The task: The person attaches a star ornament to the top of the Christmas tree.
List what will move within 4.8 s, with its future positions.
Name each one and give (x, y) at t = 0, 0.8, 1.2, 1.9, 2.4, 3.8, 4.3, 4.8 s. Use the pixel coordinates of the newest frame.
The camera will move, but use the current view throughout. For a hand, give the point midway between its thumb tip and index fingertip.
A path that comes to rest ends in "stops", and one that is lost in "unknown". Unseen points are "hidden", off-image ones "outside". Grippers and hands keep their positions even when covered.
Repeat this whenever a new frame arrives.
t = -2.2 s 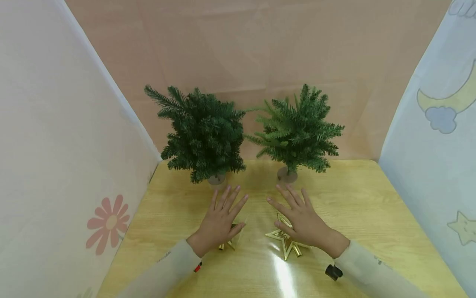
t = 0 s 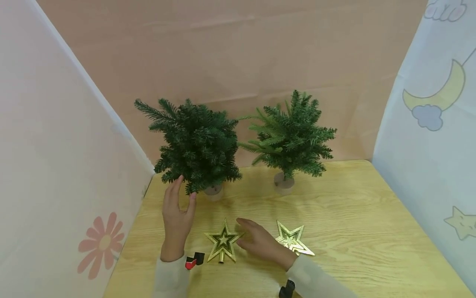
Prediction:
right hand: (240, 232) (236, 235) (234, 235) (229, 241) (228, 244) (233, 239) (235, 237) (237, 235)

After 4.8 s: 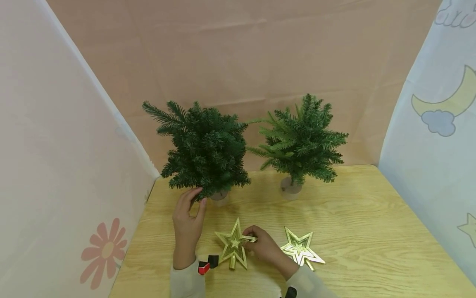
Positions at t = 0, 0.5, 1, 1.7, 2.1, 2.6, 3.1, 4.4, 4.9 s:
gold star tree topper: (235, 243) (236, 240) (237, 234) (241, 221) (242, 216) (242, 215) (241, 213) (239, 183) (235, 176)
right hand: (245, 242) (247, 240) (249, 232) (254, 220) (256, 216) (258, 215) (257, 212) (256, 180) (254, 170)

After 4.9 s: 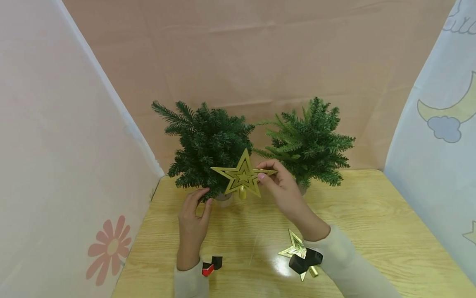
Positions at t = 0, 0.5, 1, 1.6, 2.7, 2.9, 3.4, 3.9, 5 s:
gold star tree topper: (242, 177) (240, 171) (233, 155) (228, 122) (217, 105) (217, 105) (215, 109) (216, 110) (216, 116)
right hand: (261, 172) (260, 165) (256, 150) (252, 116) (238, 94) (237, 94) (236, 97) (237, 98) (235, 105)

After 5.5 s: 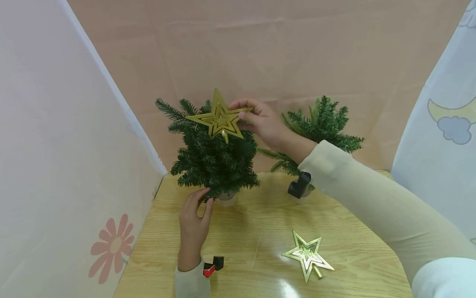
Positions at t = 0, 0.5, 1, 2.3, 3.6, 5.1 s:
right hand: (237, 110) (237, 112) (234, 112) (236, 115) (238, 109) (248, 103)

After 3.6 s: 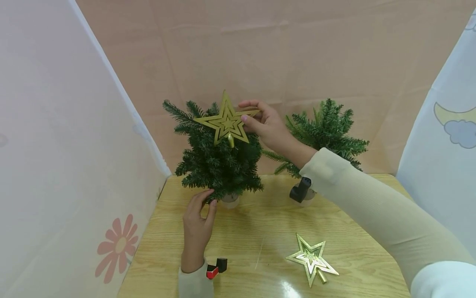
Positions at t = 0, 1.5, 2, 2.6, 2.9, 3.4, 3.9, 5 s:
left hand: (218, 197) (219, 198) (220, 198) (222, 212) (246, 213) (277, 204) (288, 192) (293, 172)
right hand: (244, 111) (253, 105) (275, 97) (327, 134) (344, 181) (354, 207) (346, 218) (330, 252)

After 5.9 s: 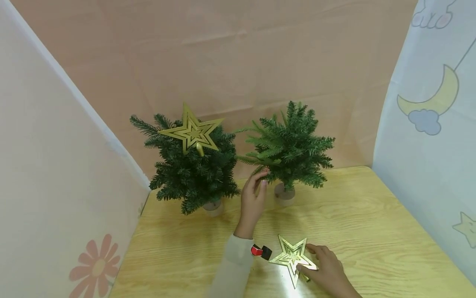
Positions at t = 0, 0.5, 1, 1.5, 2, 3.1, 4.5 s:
gold star tree topper: (292, 257) (292, 258) (292, 256) (293, 256) (294, 256) (304, 253) (320, 239)
left hand: (271, 177) (268, 185) (268, 189) stops
right hand: (306, 259) (305, 260) (306, 258) (305, 261) (306, 265) (317, 264) (336, 250)

